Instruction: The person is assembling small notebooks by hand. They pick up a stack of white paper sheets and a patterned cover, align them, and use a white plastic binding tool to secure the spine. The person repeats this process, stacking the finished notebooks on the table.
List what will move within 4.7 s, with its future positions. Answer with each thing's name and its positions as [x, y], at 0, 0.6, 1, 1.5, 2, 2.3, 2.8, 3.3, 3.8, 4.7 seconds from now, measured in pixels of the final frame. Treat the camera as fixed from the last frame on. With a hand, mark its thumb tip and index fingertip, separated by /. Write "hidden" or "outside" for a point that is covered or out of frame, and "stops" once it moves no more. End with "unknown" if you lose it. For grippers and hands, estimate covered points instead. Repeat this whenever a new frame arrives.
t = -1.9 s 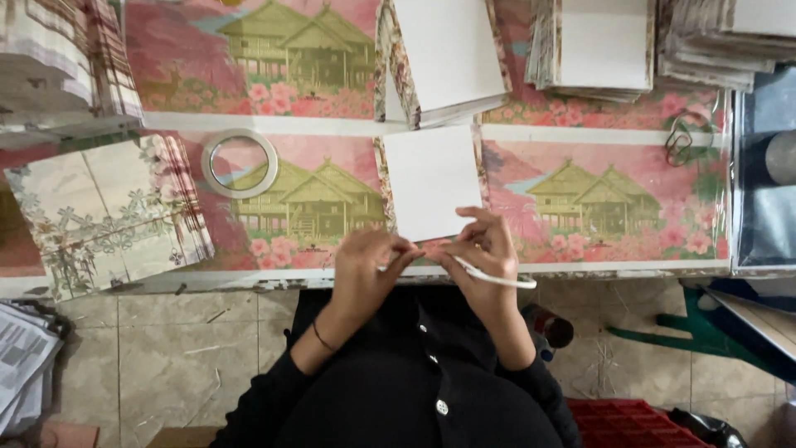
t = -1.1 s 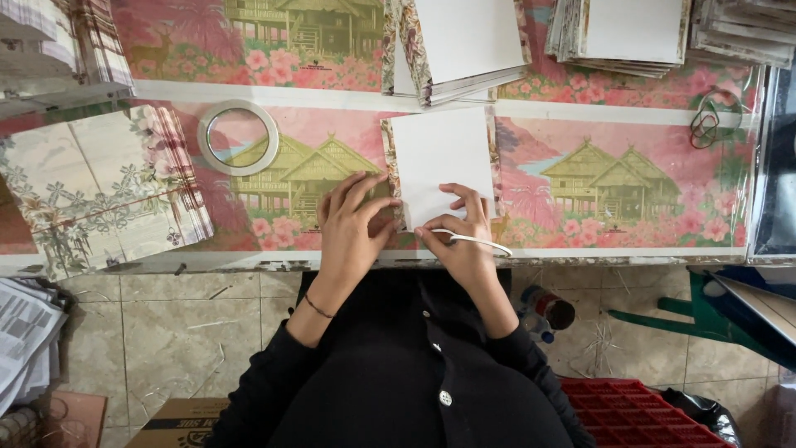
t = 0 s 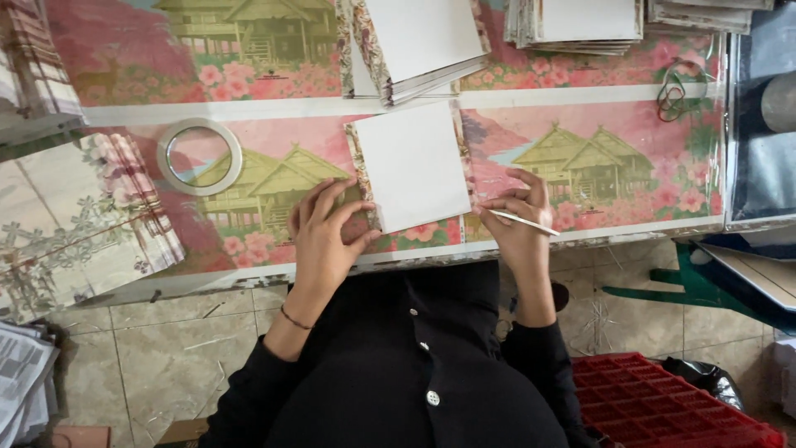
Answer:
white card with floral borders: [410, 167] [411, 165] [405, 195] [408, 176] stops
thin white tape roll: [524, 221] [501, 230] [437, 279] [428, 289] [428, 289] [439, 263] [436, 261] [438, 259] [460, 255] [512, 240]
left hand: [380, 232]/[369, 208] [375, 226]/[363, 207] [397, 252]/[381, 228] [372, 221]/[363, 211] [373, 242]/[364, 217] [372, 242]/[365, 227] [375, 246]/[365, 237] [377, 244]/[368, 239] [375, 246]/[366, 236] [374, 245]/[360, 231]
right hand: [476, 208]/[483, 203] [474, 213]/[478, 213] [403, 272]/[409, 268] [379, 266]/[376, 245] [384, 259]/[383, 254] [392, 240]/[400, 236] [392, 239]/[397, 237] [392, 238]/[398, 236] [412, 234]/[416, 227] [473, 222]/[479, 219]

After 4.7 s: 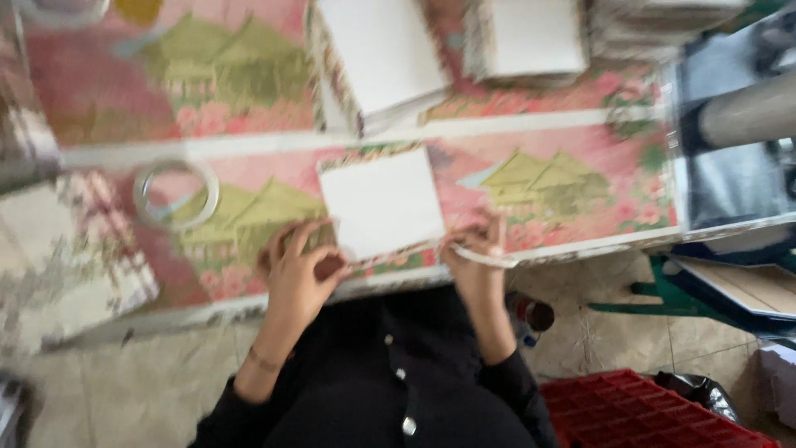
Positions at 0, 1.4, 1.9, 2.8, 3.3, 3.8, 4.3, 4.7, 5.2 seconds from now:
white card with floral borders: [383, 204] [406, 201] [406, 202] [406, 202] [404, 203] [406, 205] [407, 205] [412, 217] [442, 217]
thin white tape roll: [484, 258] [408, 284] [423, 301] [425, 273] [469, 273] [511, 258] [493, 267] [465, 296] [455, 297]
left hand: [350, 270]/[337, 256] [368, 250]/[359, 237] [365, 263]/[360, 239] [372, 267]/[365, 256] [370, 269]/[364, 256] [370, 268]/[363, 260] [364, 266]/[359, 250] [356, 253]/[361, 228] [411, 275]/[416, 268]
right hand: [446, 243]/[451, 239] [370, 270]/[373, 254] [384, 274]/[385, 266] [385, 261]/[392, 260] [422, 255]/[428, 252] [467, 240]/[476, 237] [468, 248]/[469, 251] [439, 283]/[442, 287] [427, 291]/[427, 287]

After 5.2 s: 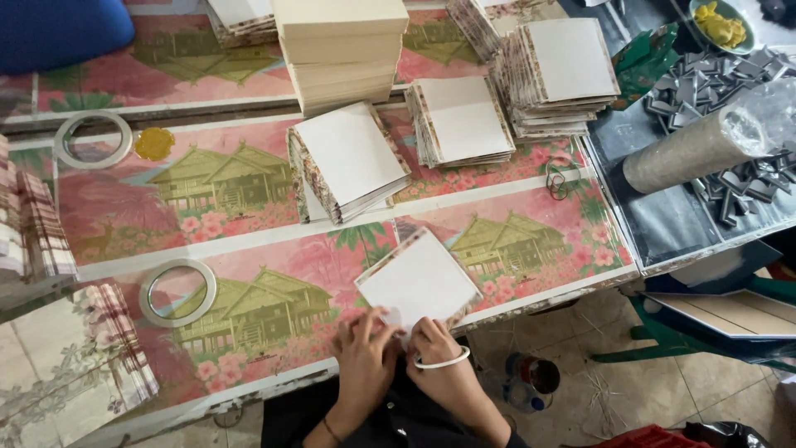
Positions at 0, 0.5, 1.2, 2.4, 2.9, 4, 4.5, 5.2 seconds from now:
white card with floral borders: [418, 284] [407, 270] stops
thin white tape roll: [442, 358] [411, 346] [418, 359] [418, 360] [417, 360] [437, 379] [440, 355] [436, 341]
left hand: [397, 342]/[401, 335] [375, 321]/[375, 312] [377, 325]/[376, 311] [378, 323]/[376, 311] [374, 321]/[373, 311] [378, 325]/[371, 312] [381, 333]/[372, 314] [381, 336]/[371, 323]
right hand: [414, 356]/[414, 352] [383, 329]/[383, 329] [378, 344]/[382, 330] [378, 343]/[380, 328] [379, 344]/[379, 327] [397, 346]/[395, 335] [393, 329]/[402, 330] [389, 324]/[401, 324]

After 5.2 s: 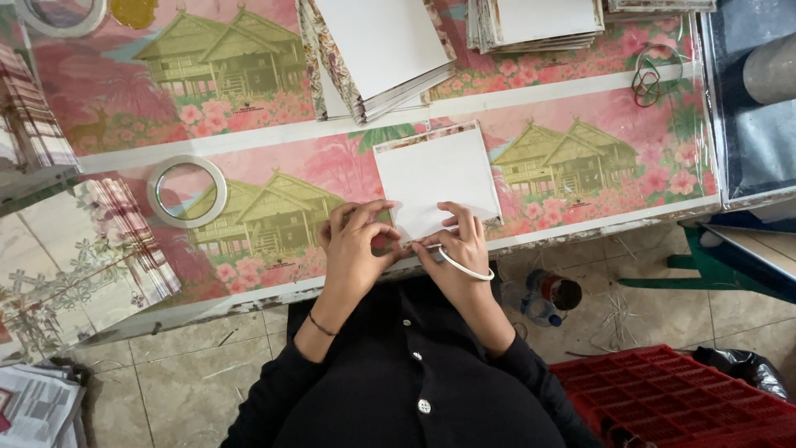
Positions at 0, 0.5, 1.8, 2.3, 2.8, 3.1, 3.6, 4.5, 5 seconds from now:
white card with floral borders: [438, 183] [440, 185] [435, 185] [438, 186] [441, 186] [441, 186] [432, 214] [574, 1] [522, 1]
thin white tape roll: [465, 266] [540, 246] [527, 249] [544, 270] [540, 287] [536, 267] [511, 219] [653, 117] [592, 115]
left hand: [405, 255]/[395, 241] [405, 254]/[390, 235] [471, 232]/[471, 200] [486, 232]/[475, 197] [482, 225]/[478, 192] [478, 232]/[481, 192] [453, 283]/[457, 226] [392, 129]/[391, 83] [388, 122]/[383, 98]
right hand: [415, 244]/[428, 245] [490, 227]/[495, 222] [493, 231]/[498, 226] [510, 237]/[513, 238] [505, 253]/[499, 250] [501, 234]/[493, 206] [462, 203]/[477, 175] [633, 65]/[664, 55] [552, 62]/[594, 53]

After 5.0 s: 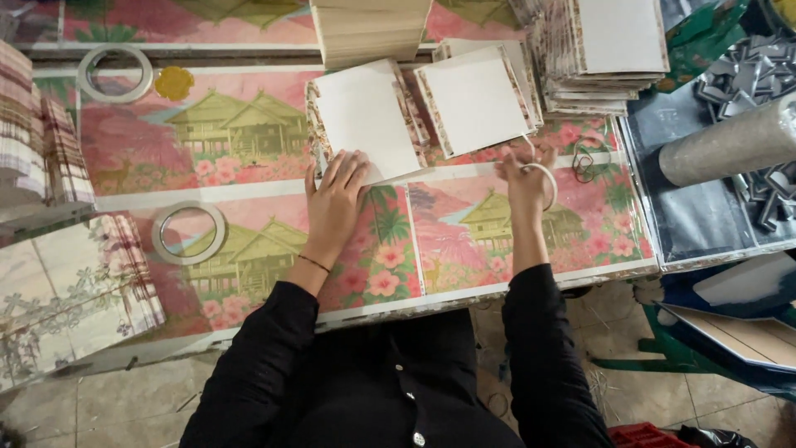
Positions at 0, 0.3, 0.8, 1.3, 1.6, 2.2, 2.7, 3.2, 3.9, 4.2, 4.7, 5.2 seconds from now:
white card with floral borders: [475, 102] [474, 102] [505, 97] [497, 83] stops
white card with floral borders: [366, 126] [361, 163] [367, 250] [367, 245] [363, 245] [364, 244] [364, 242] [366, 243] [377, 260] [377, 235] stops
thin white tape roll: [536, 187] [506, 188] [524, 182] [535, 191] [419, 296] [386, 309] [407, 319] [468, 291] [422, 337] [400, 321] [409, 328] [411, 304]
left hand: [371, 185]/[368, 165] [364, 220]/[364, 199] [362, 304]/[365, 288] [364, 300]/[357, 278] [329, 288]/[322, 281] [328, 295]/[319, 291] [335, 303]/[325, 293] [335, 301]/[323, 294] [333, 291]/[324, 273] [357, 298]/[352, 287] stops
right hand: [501, 145]/[533, 141] [489, 146]/[524, 146] [508, 140]/[538, 148] [512, 149]/[538, 139] [379, 281]/[394, 259] [342, 301]/[346, 299] [367, 294]/[368, 289] [428, 277]/[435, 275] [388, 327]/[393, 325] [367, 305]/[371, 302] [369, 305]/[370, 292] [367, 290]/[374, 288]

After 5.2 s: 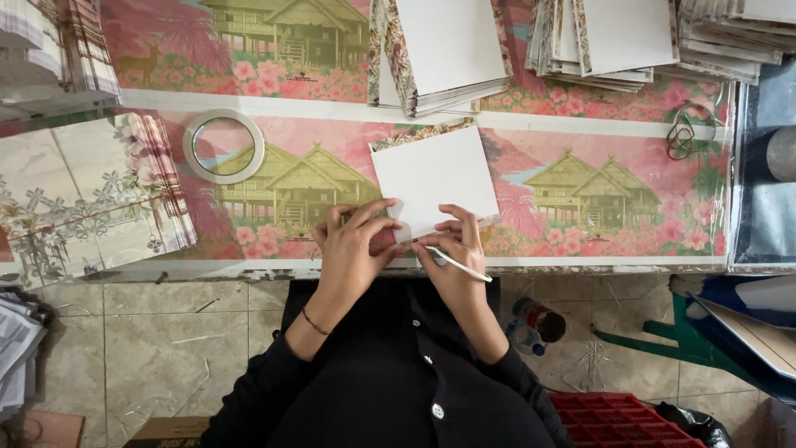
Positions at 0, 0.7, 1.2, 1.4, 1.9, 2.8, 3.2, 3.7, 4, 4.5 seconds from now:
white card with floral borders: [434, 182] [435, 181] [434, 186] [433, 188] [432, 185] [442, 201] [456, 184] [457, 190] [454, 185] [452, 186]
thin white tape roll: [461, 265] [488, 255] [542, 239] [540, 240] [529, 243] [468, 293] [445, 274] [454, 284] [459, 287] [463, 296]
left hand: [397, 249]/[396, 231] [406, 250]/[393, 243] [405, 251]/[391, 244] [403, 252]/[390, 243] [401, 253]/[394, 239] [421, 260]/[419, 249] [408, 236]/[412, 218] [407, 236]/[411, 221] [407, 233]/[412, 220] [406, 233]/[405, 219]
right hand: [415, 242]/[423, 241] [441, 232]/[449, 228] [493, 222]/[503, 219] [495, 222]/[502, 220] [493, 223]/[498, 224] [434, 272]/[436, 272] [404, 255]/[410, 242] [408, 255]/[415, 225] [422, 254]/[415, 241] [423, 262]/[424, 248]

